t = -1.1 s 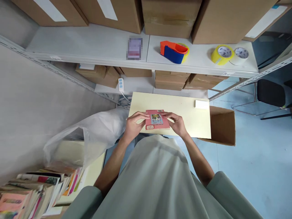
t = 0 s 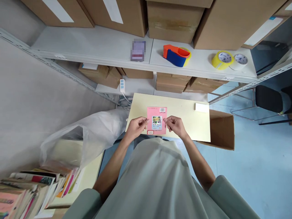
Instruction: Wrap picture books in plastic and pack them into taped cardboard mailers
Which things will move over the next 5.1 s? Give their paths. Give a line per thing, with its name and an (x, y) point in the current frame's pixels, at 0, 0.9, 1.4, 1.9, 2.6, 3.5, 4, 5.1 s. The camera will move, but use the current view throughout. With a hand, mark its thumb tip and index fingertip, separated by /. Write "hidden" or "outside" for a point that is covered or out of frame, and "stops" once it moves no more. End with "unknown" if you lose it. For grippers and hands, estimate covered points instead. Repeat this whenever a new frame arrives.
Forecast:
small picture book with pink back cover: (156, 120) (163, 114) (157, 115) (145, 119) (155, 117) (154, 116) (144, 109) (142, 104)
left hand: (151, 120)/(148, 123) (159, 122)/(161, 119) (151, 116)/(151, 113) unknown
right hand: (164, 119)/(166, 124) (160, 116)/(161, 114) (163, 117)/(163, 117) (149, 127)/(146, 128) (162, 117)/(161, 117) (160, 110)/(159, 114) (148, 111)/(148, 110) (75, 140)/(83, 138)

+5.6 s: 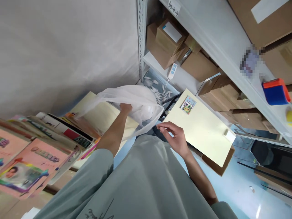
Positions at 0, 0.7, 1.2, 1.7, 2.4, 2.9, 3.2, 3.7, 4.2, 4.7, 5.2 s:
translucent plastic wrapping sheet: hidden (134, 117) (147, 141) (185, 126) (223, 134) (229, 127) (218, 128) (203, 133) (203, 131) (202, 130) (201, 128)
right hand: (161, 128)/(156, 127) (158, 133)/(153, 131) (145, 137)/(139, 125) (210, 130)/(210, 123) (240, 139)/(234, 136) (243, 135)/(234, 133) (227, 139)/(221, 137) (206, 135)/(205, 130) (204, 132)/(208, 127) (206, 137)/(210, 132) (203, 134)/(207, 128)

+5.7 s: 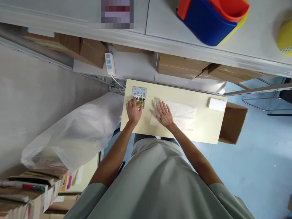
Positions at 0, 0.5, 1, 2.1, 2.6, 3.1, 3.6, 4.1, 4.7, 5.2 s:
small picture book with pink back cover: (139, 97) (139, 98) (155, 105) (178, 115) (178, 115) (178, 114) (178, 114) (178, 113) (178, 114) (173, 114)
left hand: (143, 104)/(137, 98) (136, 103)/(134, 104) (151, 110)/(149, 111) (172, 119)/(172, 118) (173, 118)/(171, 119) (172, 120)/(173, 117) (175, 121)/(175, 120) (184, 122)/(177, 118) (179, 122)/(177, 119) (172, 123)/(171, 121)
right hand: (155, 114)/(156, 104) (143, 116)/(143, 109) (160, 110)/(160, 109) (183, 120)/(182, 121) (190, 120)/(190, 122) (179, 118)/(177, 119) (186, 112)/(185, 110) (184, 106)/(185, 108) (187, 112)/(179, 108) (176, 105)/(176, 106)

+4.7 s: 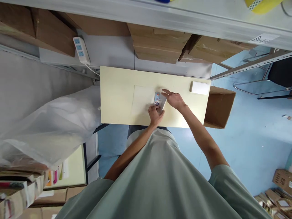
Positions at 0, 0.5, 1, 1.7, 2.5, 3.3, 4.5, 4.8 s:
small picture book with pink back cover: (160, 102) (154, 102) (147, 102) (148, 101) (132, 92) (110, 83) (113, 87) (113, 87)
translucent plastic wrapping sheet: (151, 102) (147, 101) (143, 102) (148, 101) (130, 92) (108, 83) (113, 87) (113, 87)
left hand: (163, 111)/(160, 108) (154, 112)/(153, 110) (144, 111)/(145, 115) (141, 105)/(145, 98) (131, 105)/(135, 96) (115, 100)/(119, 91) (71, 195)/(77, 189) (68, 217)/(63, 210)
right hand: (168, 98)/(161, 95) (157, 92)/(157, 93) (147, 90)/(146, 93) (157, 107)/(157, 103) (138, 103)/(135, 96) (120, 97)/(120, 91) (90, 169)/(92, 163) (71, 209)/(76, 197)

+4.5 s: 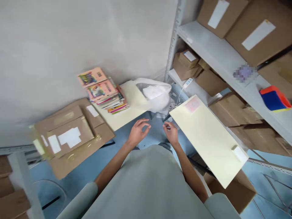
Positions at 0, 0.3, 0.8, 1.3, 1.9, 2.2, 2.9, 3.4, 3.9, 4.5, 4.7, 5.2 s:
cardboard mailer box with white labels: (68, 137) (68, 137) (71, 138) (32, 136) (70, 110) (137, 117) (211, 130) (215, 129) (217, 129) (224, 130) (223, 130) (222, 129)
left hand: (149, 126)/(150, 126) (99, 138)/(101, 130) (85, 147)/(82, 133) (33, 145)/(39, 134) outside/(23, 114) (103, 110)/(115, 104) (204, 119)/(196, 115) unknown
right hand: (164, 125)/(163, 123) (128, 133)/(130, 131) (108, 147)/(111, 145) (99, 145)/(102, 144) (122, 125)/(131, 117) (166, 132)/(169, 127) (227, 148)/(224, 147) (222, 143)/(221, 143) (226, 143)/(218, 143) (238, 140)/(229, 139) (237, 139)/(229, 140) (235, 138)/(227, 139)

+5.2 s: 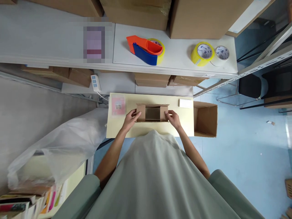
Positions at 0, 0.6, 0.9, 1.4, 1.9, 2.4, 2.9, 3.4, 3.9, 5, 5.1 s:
cardboard mailer box with white labels: (152, 113) (151, 113) (150, 113) (151, 114) (151, 115) (152, 116) (153, 116) (153, 116) (150, 116) (139, 115) (139, 115)
left hand: (142, 112)/(140, 110) (133, 118)/(133, 112) (138, 118)/(135, 113) (137, 114)/(136, 106) (138, 114)/(139, 111) (139, 115)/(139, 112) (140, 115)/(140, 112) (140, 115)/(140, 113) (137, 111)/(138, 109) (110, 45)/(100, 34) (110, 43)/(100, 34)
right hand: (165, 111)/(166, 113) (167, 118)/(169, 113) (164, 118)/(167, 113) (164, 113)/(168, 105) (164, 114)/(165, 113) (166, 115)/(166, 114) (166, 114)/(167, 114) (165, 113)/(167, 114) (166, 112)/(167, 112) (147, 90)/(149, 89) (148, 87)/(150, 87)

